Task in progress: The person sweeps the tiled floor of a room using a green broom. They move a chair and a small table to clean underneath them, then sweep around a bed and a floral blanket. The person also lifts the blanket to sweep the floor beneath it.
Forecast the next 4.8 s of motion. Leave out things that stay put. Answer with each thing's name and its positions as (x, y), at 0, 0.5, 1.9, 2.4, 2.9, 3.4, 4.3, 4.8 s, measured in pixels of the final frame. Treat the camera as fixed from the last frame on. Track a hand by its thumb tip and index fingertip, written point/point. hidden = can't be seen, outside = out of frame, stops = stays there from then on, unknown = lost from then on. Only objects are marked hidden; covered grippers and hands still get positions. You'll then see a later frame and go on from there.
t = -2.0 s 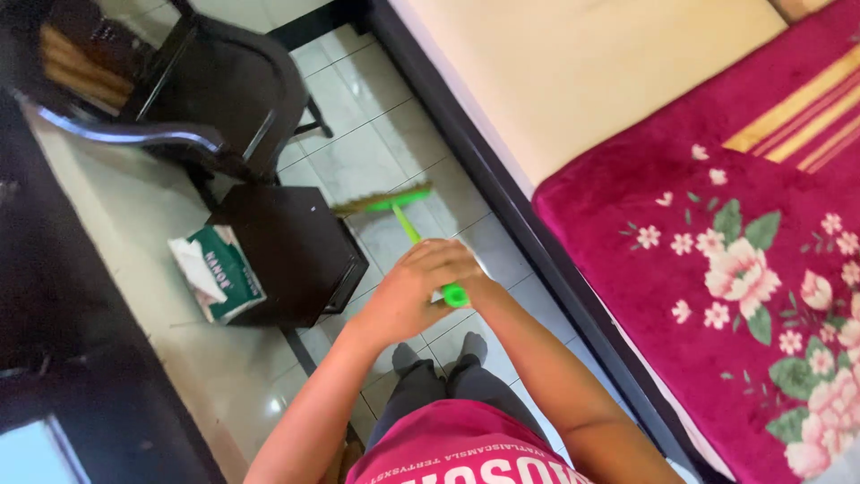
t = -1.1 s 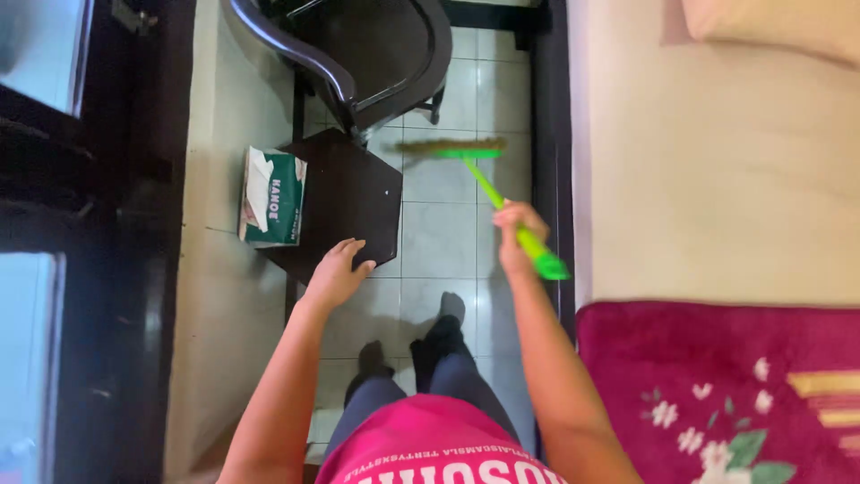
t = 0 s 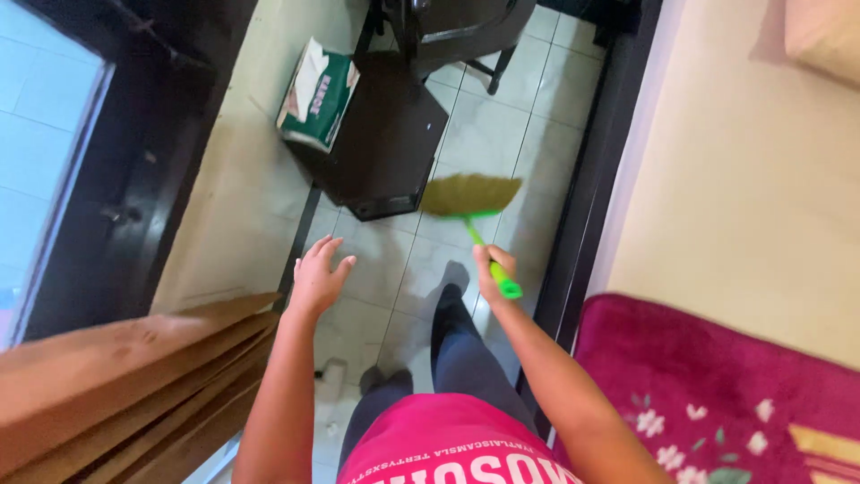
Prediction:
green broom: (477, 238) (471, 332) (400, 404) (348, 394) (359, 379) (491, 365) (525, 344) outside
left hand: (352, 260)/(341, 243) (278, 351)/(271, 329) (285, 352)/(277, 329) (230, 372)/(218, 350) (258, 366)/(250, 347) (320, 359)/(314, 339) (412, 381)/(411, 358) (435, 418)/(431, 393)
right hand: (478, 246)/(481, 270) (519, 351)/(511, 372) outside/(466, 441) (401, 454)/(397, 415) (400, 451)/(397, 406) (518, 464)/(531, 422) (522, 441)/(530, 410) outside

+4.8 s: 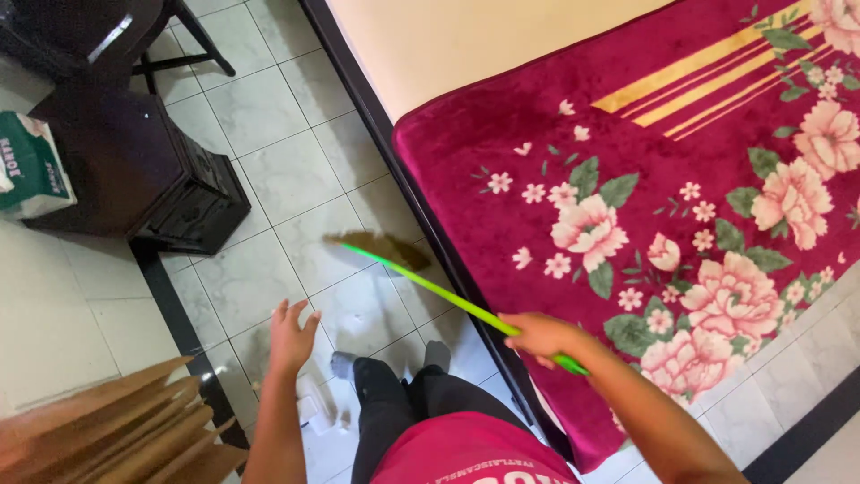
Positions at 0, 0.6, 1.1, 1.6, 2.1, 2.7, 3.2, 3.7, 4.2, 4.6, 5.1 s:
green broom: (446, 294) (464, 300) (444, 317) (491, 460) (516, 429) outside outside outside outside outside outside
left hand: (320, 314)/(308, 302) (379, 337)/(367, 322) (370, 388)/(358, 370) (354, 447)/(342, 424) (447, 439)/(434, 413) (659, 474)/(654, 447) outside outside outside outside outside
right hand: (515, 343)/(502, 323) (508, 363)/(503, 340) (533, 398)/(514, 362) outside outside/(540, 474) outside outside outside outside outside outside

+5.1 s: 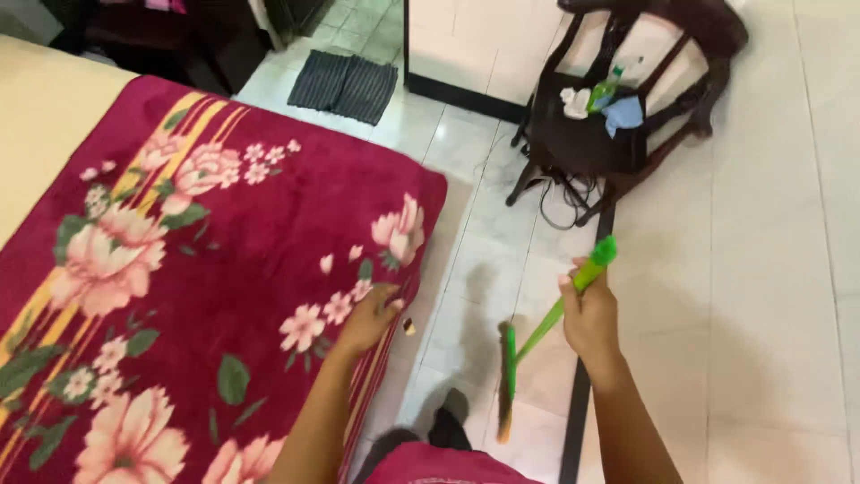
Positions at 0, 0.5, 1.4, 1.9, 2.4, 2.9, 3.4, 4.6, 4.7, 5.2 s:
green broom: (544, 325) (537, 91) outside outside outside outside outside outside outside outside
left hand: (400, 305)/(399, 290) (392, 161)/(385, 161) (367, 16)/(359, 22) outside outside outside outside outside outside outside
right hand: (566, 278)/(576, 262) (560, 60)/(559, 51) outside outside outside outside outside outside outside outside

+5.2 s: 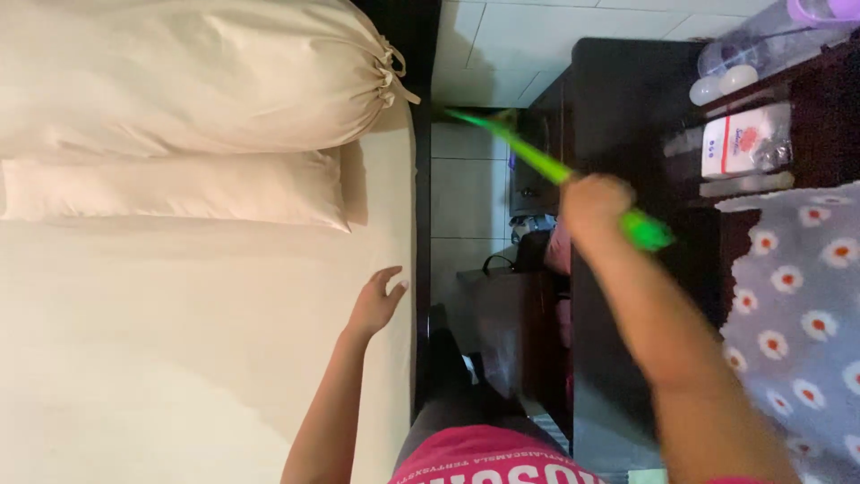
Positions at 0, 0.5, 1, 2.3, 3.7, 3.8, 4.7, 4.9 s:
green broom: (540, 161) (609, 230) (509, 285) outside outside outside outside outside
left hand: (404, 286)/(400, 270) (398, 290)/(393, 276) (417, 334)/(410, 316) outside outside outside outside outside
right hand: (580, 190)/(583, 192) (707, 267)/(697, 268) (546, 290)/(548, 294) outside outside outside outside outside

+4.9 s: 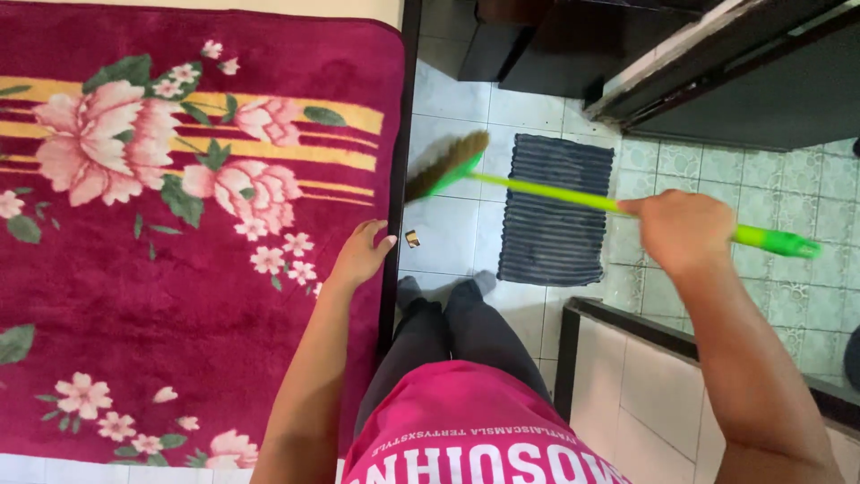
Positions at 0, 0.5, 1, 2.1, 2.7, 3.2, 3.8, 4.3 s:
green broom: (578, 198) (496, 249) (621, 308) (536, 408) (506, 430) outside outside outside
left hand: (391, 240)/(383, 224) (412, 282)/(404, 267) (430, 329)/(421, 308) (385, 386)/(384, 365) (418, 408)/(420, 385) (459, 463)/(458, 435) outside outside
right hand: (656, 215)/(633, 208) (533, 281)/(533, 283) (705, 331)/(682, 328) (590, 452)/(593, 459) outside/(535, 483) outside outside outside

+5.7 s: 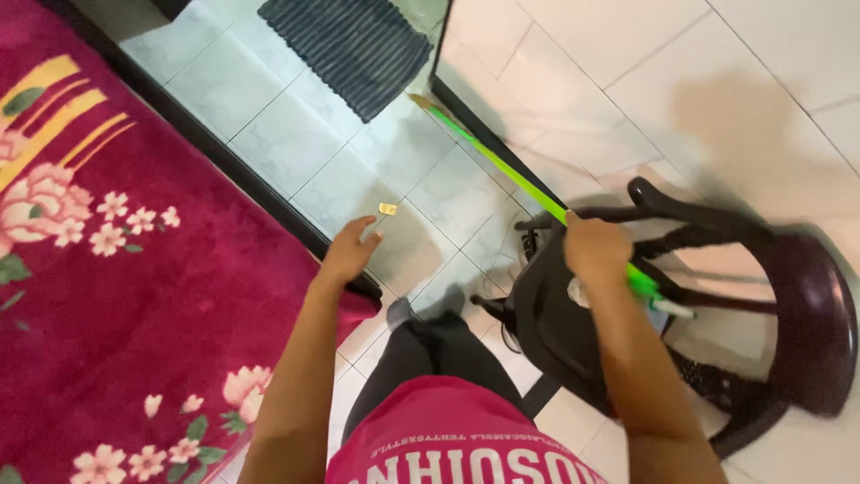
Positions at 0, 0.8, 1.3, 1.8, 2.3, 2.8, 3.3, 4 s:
green broom: (527, 186) (503, 258) (490, 278) outside (383, 449) outside outside (488, 259)
small gold and brown wrapper: (387, 208) (387, 208) (387, 208) outside outside outside outside hidden
small gold and brown wrapper: hidden (297, 390) (297, 390) (297, 390) (297, 390) outside outside hidden
left hand: (381, 236)/(376, 220) (391, 339)/(381, 326) (379, 407)/(367, 389) outside outside outside outside (318, 340)/(308, 322)
right hand: (579, 231)/(567, 212) (558, 256)/(557, 253) (530, 293)/(534, 302) outside (424, 447)/(433, 444) outside outside (547, 233)/(535, 235)

